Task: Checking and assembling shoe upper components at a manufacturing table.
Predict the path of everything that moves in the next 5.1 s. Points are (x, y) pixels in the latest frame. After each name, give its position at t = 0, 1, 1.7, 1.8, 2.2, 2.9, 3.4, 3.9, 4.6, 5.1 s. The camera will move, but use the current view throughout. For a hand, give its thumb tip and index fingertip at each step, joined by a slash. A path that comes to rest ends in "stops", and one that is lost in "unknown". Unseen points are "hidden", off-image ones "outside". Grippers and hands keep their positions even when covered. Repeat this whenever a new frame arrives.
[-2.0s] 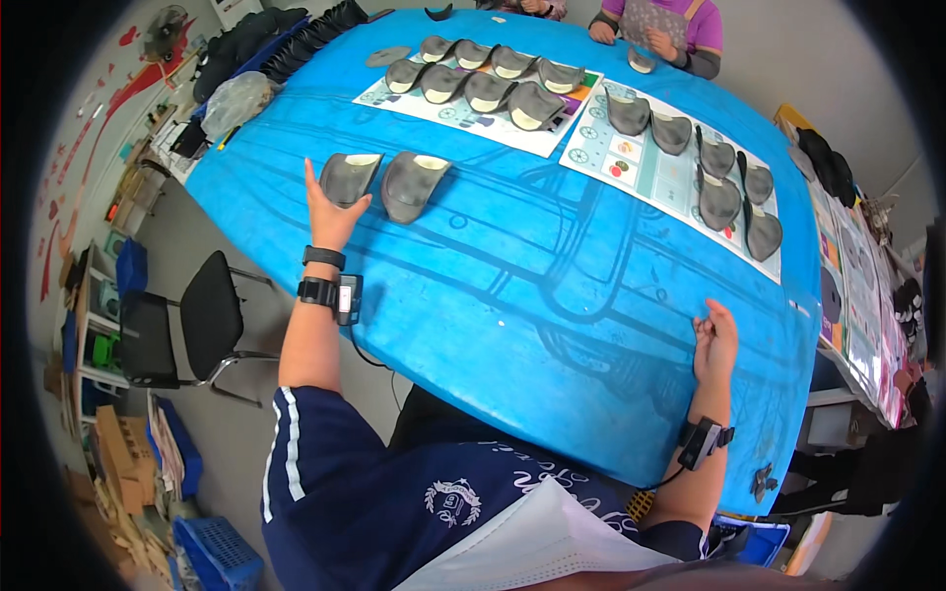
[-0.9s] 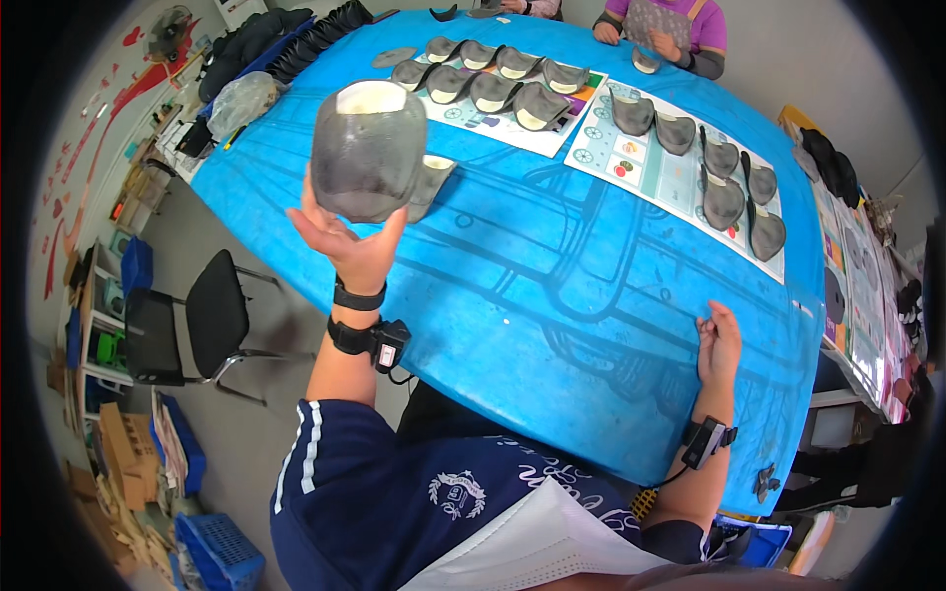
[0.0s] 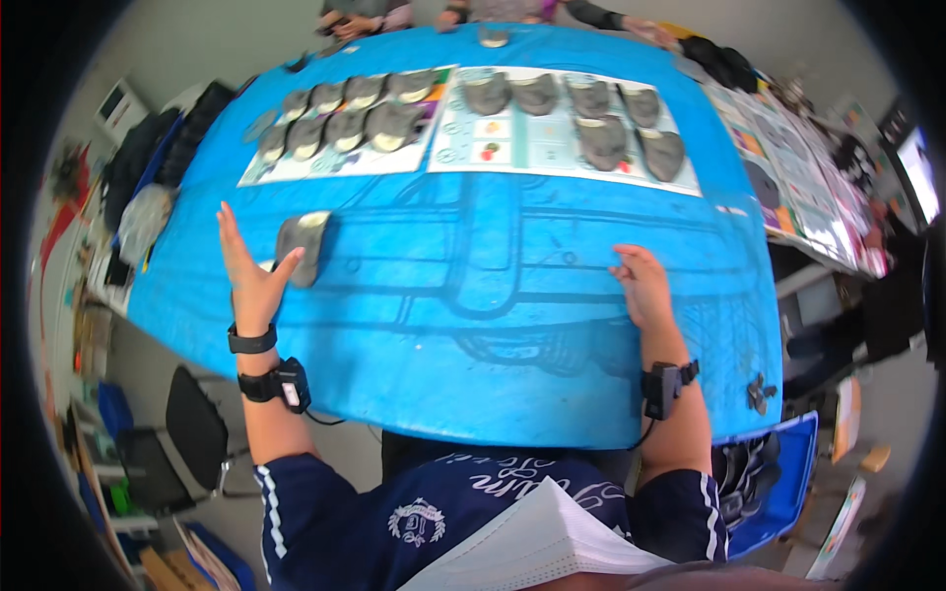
curved gray shoe upper with cream patch: (602, 143) (613, 135) (553, 153) (503, 175) (373, 263) (365, 256) stops
left hand: (296, 249)/(222, 203) (618, 161)/(587, 102) (545, 185)/(512, 112) (497, 213)/(460, 138) (378, 309)/(331, 241) (432, 312)/(440, 306) (497, 297)/(502, 285) (500, 282)/(475, 291) (488, 288)/(479, 293) (477, 274)/(472, 282)
right hand: (623, 256)/(613, 248) (596, 256)/(584, 250) (609, 256)/(599, 251) (607, 255)/(597, 250) (624, 257)/(615, 251) (622, 256)/(613, 250) (612, 261)/(602, 257) stops

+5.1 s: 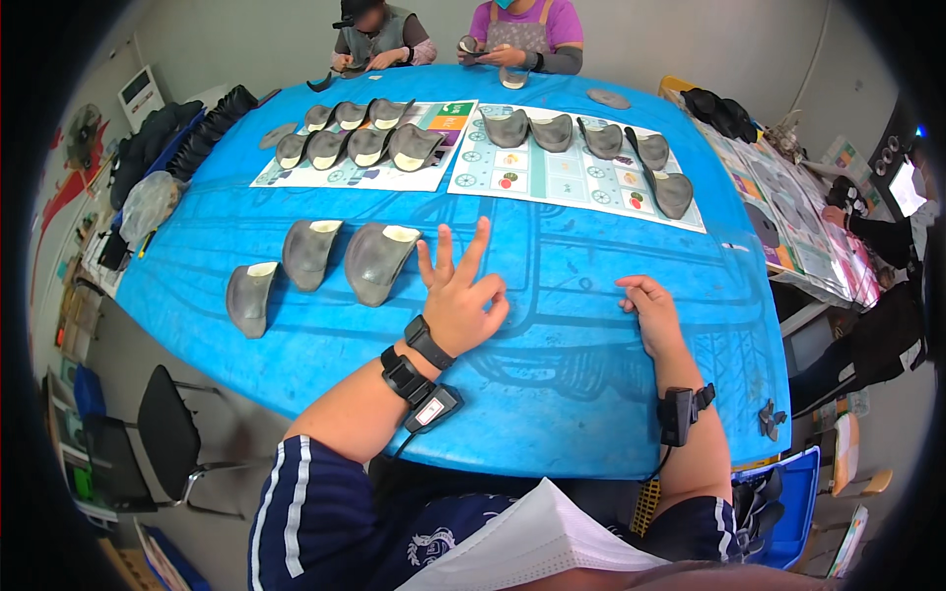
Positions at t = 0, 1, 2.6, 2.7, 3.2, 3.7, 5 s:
right hand: (627, 286)/(616, 283) (630, 287)/(628, 265) (611, 299)/(614, 274) (610, 300)/(613, 278) (608, 302)/(613, 288) (607, 303)/(614, 292) (608, 304)/(618, 301)

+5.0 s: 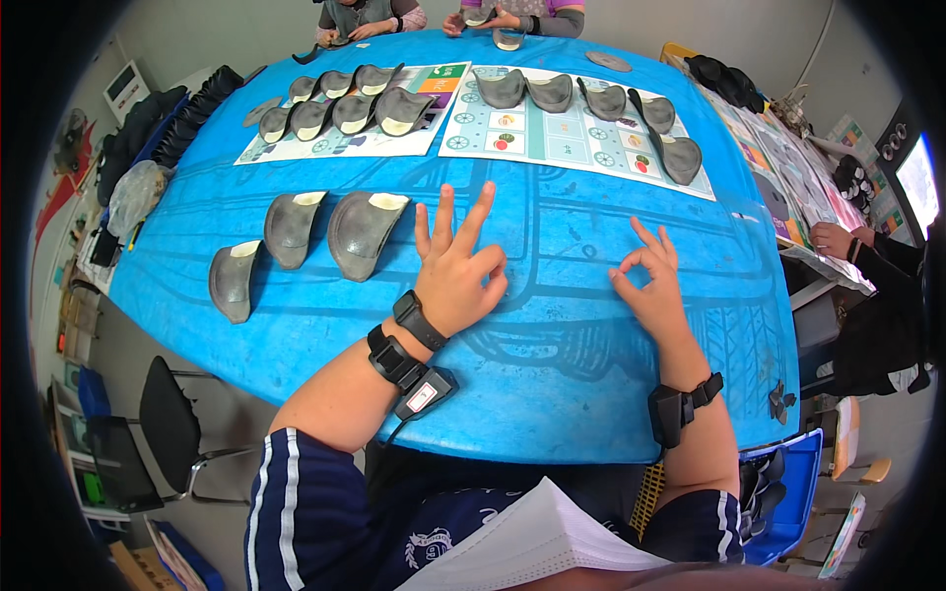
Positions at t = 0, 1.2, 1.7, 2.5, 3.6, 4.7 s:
curved gray shoe upper with cream patch: (678, 160) (678, 160) (674, 154) (527, 221) (445, 249) (445, 249)
curved gray shoe upper with cream patch: (655, 112) (655, 112) (655, 112) (655, 112) (655, 112) (636, 214)
right hand: (613, 275)/(624, 272) (619, 255)/(645, 229) (647, 171)/(709, 151) (513, 260)/(577, 191) (640, 154)/(697, 140) (618, 246)/(654, 223)

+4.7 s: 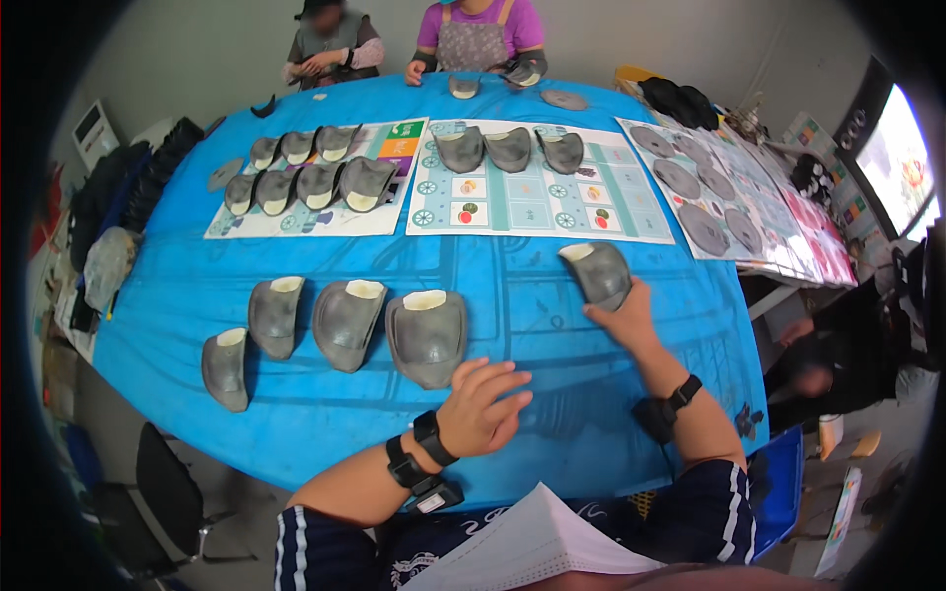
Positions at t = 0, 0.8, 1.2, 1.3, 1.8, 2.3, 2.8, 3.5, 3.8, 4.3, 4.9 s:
curved gray shoe upper with cream patch: (599, 273) (511, 331) stops
flat oval leather piece, gray and black: (704, 229) (704, 229) (704, 229) (704, 229) (704, 229) (704, 229) (698, 225) (691, 264) (646, 518) (624, 590) (310, 439)
left hand: (508, 403)/(525, 392) (503, 387)/(525, 380) (512, 402)/(534, 396) (515, 404)/(536, 398) (513, 404)/(539, 396) (511, 414)/(537, 410) (509, 420)/(538, 418) (519, 422)/(546, 418) (558, 479)/(581, 493) (540, 542)/(559, 538) (223, 452)/(219, 426)
right hand: (584, 304)/(616, 274) (606, 306)/(614, 284) (584, 317)/(573, 316) (580, 326)/(573, 311) (717, 311)/(743, 279) (682, 289)/(690, 271) (699, 248)/(705, 240) (695, 281)/(702, 264) (684, 435)/(689, 420) (664, 478)/(666, 471) (729, 280)/(728, 269)

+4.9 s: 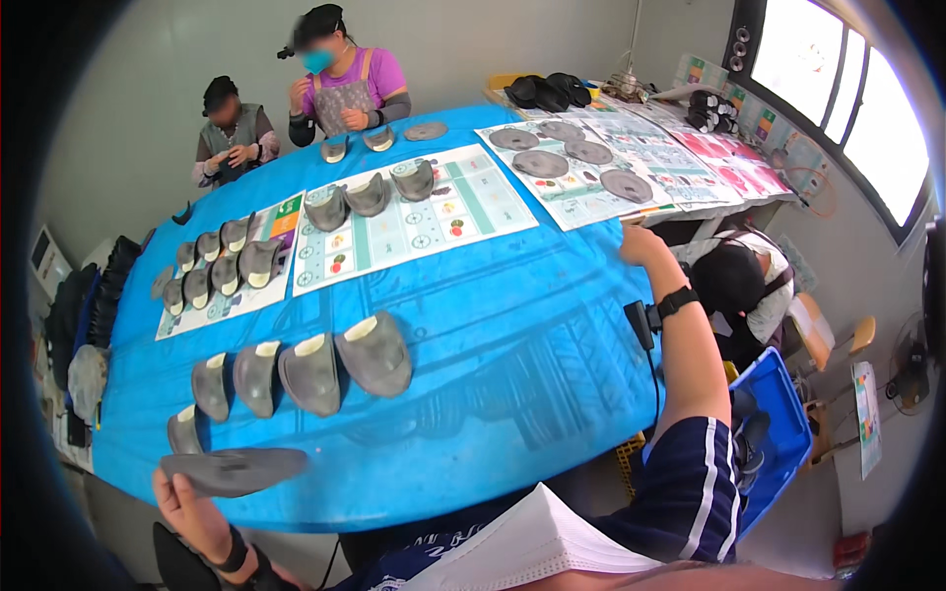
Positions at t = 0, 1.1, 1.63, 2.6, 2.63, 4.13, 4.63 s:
flat oval leather piece, gray and black: (234, 470) (226, 445) (278, 483) (311, 565) (315, 572) (437, 561) (368, 521)
flat oval gray leather piece with dark mark: (625, 185) (533, 265) (526, 334) stops
left hand: (173, 483)/(169, 465) (173, 459)/(177, 452) (224, 501)/(225, 485) (284, 527)/(263, 500) (292, 525)/(271, 498) (407, 525)/(401, 504) (347, 497)/(326, 468)
right hand: (618, 242)/(617, 232) (568, 288)/(569, 285) (561, 355)/(552, 341) (697, 452)/(712, 410) (657, 471)/(661, 433) (425, 518)/(406, 498) (407, 541)/(387, 546)

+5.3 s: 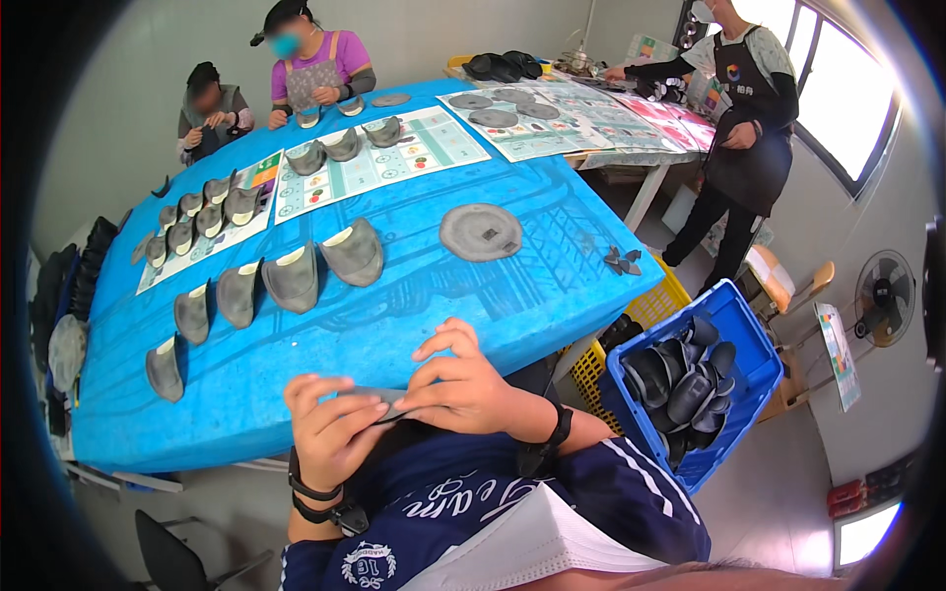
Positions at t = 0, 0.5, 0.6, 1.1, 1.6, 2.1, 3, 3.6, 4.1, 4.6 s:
flat oval leather piece, gray and black: (375, 405) (387, 416) (391, 415) (332, 402) (370, 416) (380, 405) (378, 412) (386, 437) (384, 420) (399, 435)
left hand: (390, 428)/(373, 400) (360, 420)/(355, 409) (355, 418)/(351, 409) (302, 412)/(291, 409) (338, 425)/(322, 421) (343, 418)/(336, 409) (348, 405)/(337, 397) (377, 422)/(371, 418) (355, 416)/(348, 413) (397, 424)/(396, 421)
right hand: (412, 413)/(404, 403) (414, 420)/(401, 398) (418, 427)/(393, 387) (802, 344)/(838, 286) (430, 417)/(410, 363) (429, 389)/(420, 371) (440, 364)/(441, 360) (405, 418)/(394, 401) (624, 333)/(626, 291) (425, 429)/(409, 401)

